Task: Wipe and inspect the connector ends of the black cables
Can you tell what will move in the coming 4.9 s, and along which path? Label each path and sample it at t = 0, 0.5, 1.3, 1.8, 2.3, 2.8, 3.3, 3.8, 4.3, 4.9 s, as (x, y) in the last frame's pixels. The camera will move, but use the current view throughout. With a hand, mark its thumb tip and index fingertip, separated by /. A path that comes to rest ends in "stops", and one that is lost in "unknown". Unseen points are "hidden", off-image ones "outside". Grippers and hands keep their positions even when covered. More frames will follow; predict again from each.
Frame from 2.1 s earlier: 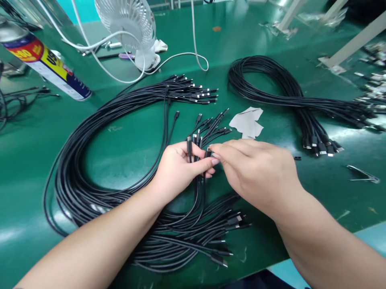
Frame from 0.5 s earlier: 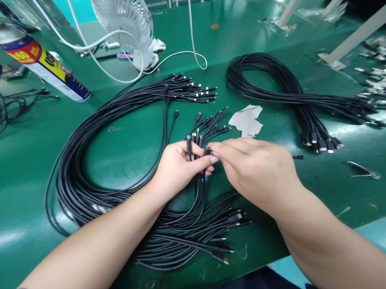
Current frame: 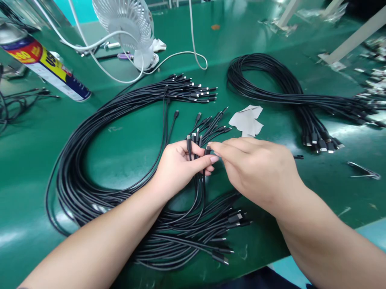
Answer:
black pen-shaped scraping tool: (257, 154) (258, 154) (253, 149) (249, 152) (249, 148) (253, 148) (255, 151) stops
left hand: (224, 160)/(204, 157) (224, 158)/(205, 156) (228, 166)/(210, 160) (228, 166)/(212, 161) (227, 163)/(210, 159) (221, 155)/(205, 152) (222, 158)/(201, 154) (222, 158)/(202, 154) (223, 154)/(205, 153) (221, 152)/(211, 154)
right hand: (224, 152)/(212, 146) (225, 152)/(214, 147) (225, 140)/(220, 145) (219, 149)/(214, 156) (224, 145)/(221, 150) (226, 147)/(214, 147) stops

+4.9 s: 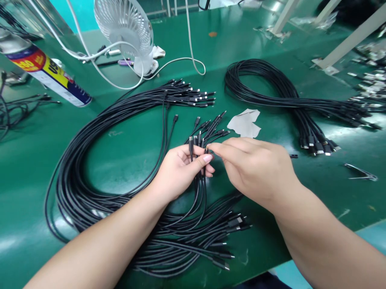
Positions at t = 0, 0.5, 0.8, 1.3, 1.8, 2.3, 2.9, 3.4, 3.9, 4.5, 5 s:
small bunch of black cables: (200, 185) (201, 185) (201, 185) (201, 186) (201, 186) (200, 187) (200, 188) (201, 188) (203, 187) (206, 191) (203, 186)
left hand: (220, 156)/(210, 158) (221, 153)/(220, 162) (219, 155)/(216, 163) (214, 156)/(214, 162) (214, 154)/(217, 161) (215, 151)/(218, 156) (213, 150)/(216, 154) (218, 152)/(216, 155) (205, 146)/(210, 155) (231, 167)/(224, 173) (216, 152)/(223, 160)
right hand: (224, 151)/(211, 149) (223, 152)/(212, 150) (220, 153)/(212, 150) (226, 152)/(213, 150) (227, 152)/(211, 147) (221, 150)/(210, 141) (214, 152)/(211, 152) (222, 140)/(226, 151) (222, 140)/(226, 150) (210, 151)/(214, 160) (228, 145)/(220, 147)

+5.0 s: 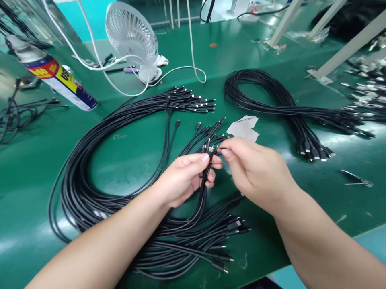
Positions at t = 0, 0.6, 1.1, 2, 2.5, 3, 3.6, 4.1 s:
left hand: (216, 156)/(222, 163) (219, 156)/(219, 170) (214, 158)/(214, 172) (216, 156)/(218, 170) (217, 158)/(217, 170) (216, 155)/(219, 165) (214, 155)/(219, 165) (212, 151)/(215, 158)

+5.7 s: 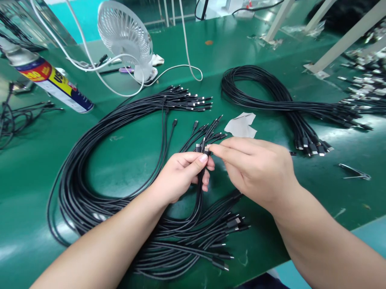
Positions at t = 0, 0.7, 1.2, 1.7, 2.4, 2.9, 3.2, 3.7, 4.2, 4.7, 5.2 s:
black pen-shaped scraping tool: (254, 153) (255, 156) (253, 155) (256, 156) (253, 154) (250, 153) (248, 151) (247, 159) stops
left hand: (212, 156)/(213, 169) (214, 159)/(212, 174) (213, 158)/(213, 173) (215, 158)/(217, 167) (212, 156)/(217, 165) (213, 157)/(218, 162) (217, 160)/(204, 165) (220, 161)/(201, 163) (220, 165)/(201, 165) stops
right hand: (224, 151)/(209, 149) (228, 154)/(210, 152) (229, 153)/(210, 151) (226, 152)/(211, 148) (224, 152)/(212, 147) (221, 146)/(220, 154) (225, 144)/(216, 142) (220, 154)/(211, 151) (218, 155)/(210, 151) (222, 156)/(208, 148) (220, 157)/(209, 151)

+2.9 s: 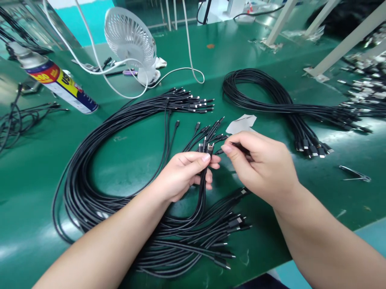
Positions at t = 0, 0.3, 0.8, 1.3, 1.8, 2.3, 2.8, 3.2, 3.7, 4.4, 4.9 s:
black pen-shaped scraping tool: (252, 153) (250, 151) (248, 159) (249, 161) (251, 160) (249, 161) (249, 159) (242, 159) (243, 155) stops
left hand: (215, 157)/(220, 162) (220, 160)/(206, 164) (222, 161)/(203, 163) (222, 165)/(203, 165) (223, 165)/(203, 165) (224, 164)/(204, 165) (222, 163)/(204, 164) (228, 171)/(209, 168) (223, 165)/(206, 165) (221, 165)/(207, 166) (219, 159)/(216, 165)
right hand: (224, 147)/(222, 154) (227, 144)/(218, 143) (222, 154)/(213, 152) (220, 155)/(212, 151) (224, 156)/(210, 148) (222, 157)/(211, 151) (221, 154)/(211, 150) (215, 151)/(220, 161) (219, 148)/(214, 151) (223, 148)/(217, 153) (222, 146)/(218, 152)

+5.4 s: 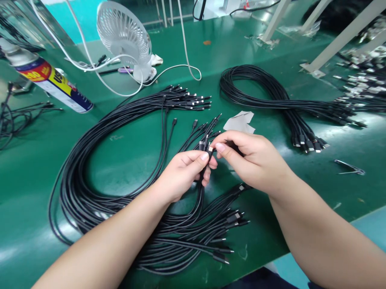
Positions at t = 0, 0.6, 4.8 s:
black pen-shaped scraping tool: (243, 153) (246, 151) (244, 174)

